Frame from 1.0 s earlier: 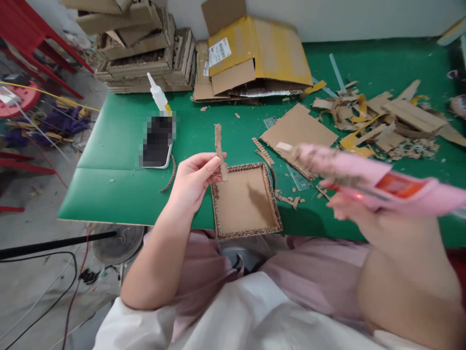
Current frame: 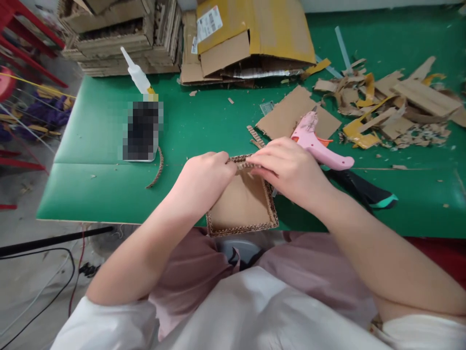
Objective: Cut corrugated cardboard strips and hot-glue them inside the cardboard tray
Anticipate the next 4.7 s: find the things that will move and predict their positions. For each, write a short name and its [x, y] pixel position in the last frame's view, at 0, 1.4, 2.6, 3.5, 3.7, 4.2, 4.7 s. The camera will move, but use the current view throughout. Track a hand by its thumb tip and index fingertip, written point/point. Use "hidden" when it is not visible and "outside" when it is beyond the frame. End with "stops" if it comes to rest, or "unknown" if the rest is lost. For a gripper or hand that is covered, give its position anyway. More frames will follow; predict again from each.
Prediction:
straight corrugated cardboard strip: [243, 166] [236, 167] [235, 166] [230, 169] stops
left hand: [223, 171]/[224, 176] [228, 169]/[227, 172] [227, 174]/[227, 175] [260, 212]/[244, 178] [255, 208]/[243, 178] [255, 206]/[244, 178] [254, 203]/[243, 179]
right hand: [255, 168]/[250, 164] [248, 163]/[244, 170] [250, 164]/[243, 170] [248, 168]/[241, 169] [247, 168]/[243, 170] [245, 169]/[239, 166] [244, 170]/[239, 167]

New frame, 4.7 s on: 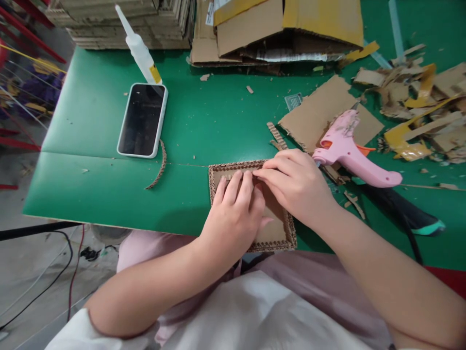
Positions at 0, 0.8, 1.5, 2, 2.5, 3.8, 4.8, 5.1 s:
left hand: [270, 217]/[259, 187] [274, 231]/[259, 186] [275, 228]/[262, 185] [289, 248]/[267, 203] [287, 237]/[265, 190] [257, 208]/[249, 176] [252, 201]/[250, 187] [251, 201]/[250, 187]
right hand: [262, 177]/[255, 173] [275, 172]/[262, 172] [267, 174]/[259, 176] [276, 168]/[270, 167] [265, 172]/[260, 175] [270, 182]/[256, 173] [262, 191]/[248, 178] [263, 191]/[247, 178]

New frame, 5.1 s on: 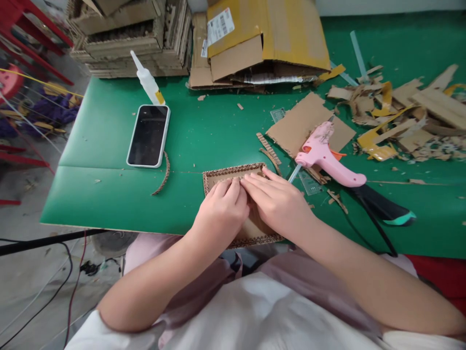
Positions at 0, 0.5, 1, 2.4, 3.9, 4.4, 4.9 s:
pink hot glue gun: [320, 153] [320, 153] [323, 151] hidden hidden hidden outside
curved corrugated cardboard strip: [167, 175] [167, 175] [167, 175] [166, 169] [217, 187] [192, 149] hidden
square cardboard tray: [242, 205] [242, 205] [244, 205] [240, 181] stops
left hand: [246, 201]/[245, 190] [243, 196]/[241, 186] [242, 179]/[244, 176] [163, 180]/[159, 176] [225, 184]/[221, 176] [194, 148]/[190, 126] [262, 130]/[264, 130]
right hand: [255, 191]/[242, 182] [266, 186]/[248, 180] [324, 154]/[327, 140] unknown

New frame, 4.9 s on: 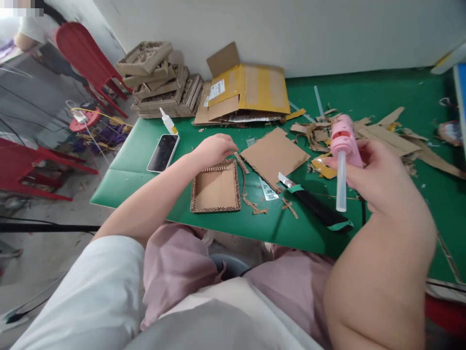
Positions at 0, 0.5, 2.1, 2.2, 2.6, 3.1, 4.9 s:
pink hot glue gun: [345, 144] [342, 144] [336, 148] [336, 148] [351, 148] [406, 144] outside
straight corrugated cardboard strip: [241, 162] [234, 154] [222, 201] [222, 201] [222, 197] [216, 167] [259, 198]
left hand: [232, 152]/[237, 153] [232, 156]/[232, 157] [219, 201]/[219, 202] [219, 201]/[218, 203] [218, 197]/[216, 198] [217, 167]/[224, 159] [261, 195]/[263, 192]
right hand: [322, 161]/[339, 154] [318, 163]/[336, 156] [315, 164]/[329, 158] [317, 164]/[329, 160] [328, 157]/[331, 157] [430, 164]/[356, 172] outside

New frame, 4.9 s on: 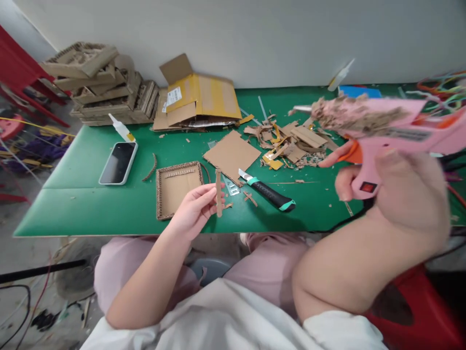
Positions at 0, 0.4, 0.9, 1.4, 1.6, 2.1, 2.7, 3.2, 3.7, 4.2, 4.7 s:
pink hot glue gun: [382, 131] [333, 144] [306, 164] [306, 166] [308, 166] [313, 166] [328, 172] [325, 174] [325, 174] [342, 175] [363, 172]
straight corrugated cardboard strip: [218, 193] [220, 194] [229, 199] [268, 172] [270, 171] [270, 170] [270, 170] [279, 167] [284, 174] [285, 169] [258, 148]
left hand: [218, 189]/[222, 186] [221, 190]/[223, 187] [230, 196]/[232, 194] [261, 177]/[260, 178] [264, 174]/[271, 172] [264, 173]/[271, 172] [264, 173]/[271, 173] [270, 169]/[279, 168] [272, 173]/[284, 176] [279, 170]/[284, 172] [256, 153]/[260, 144]
right hand: [367, 147]/[342, 158] [332, 143]/[313, 157] [300, 168]/[301, 181] [301, 171]/[303, 184] [303, 171]/[303, 184] [307, 171]/[308, 183] [323, 179]/[328, 196] [320, 180]/[326, 195] [321, 181]/[325, 195] [335, 179]/[339, 200] [353, 178]/[352, 195]

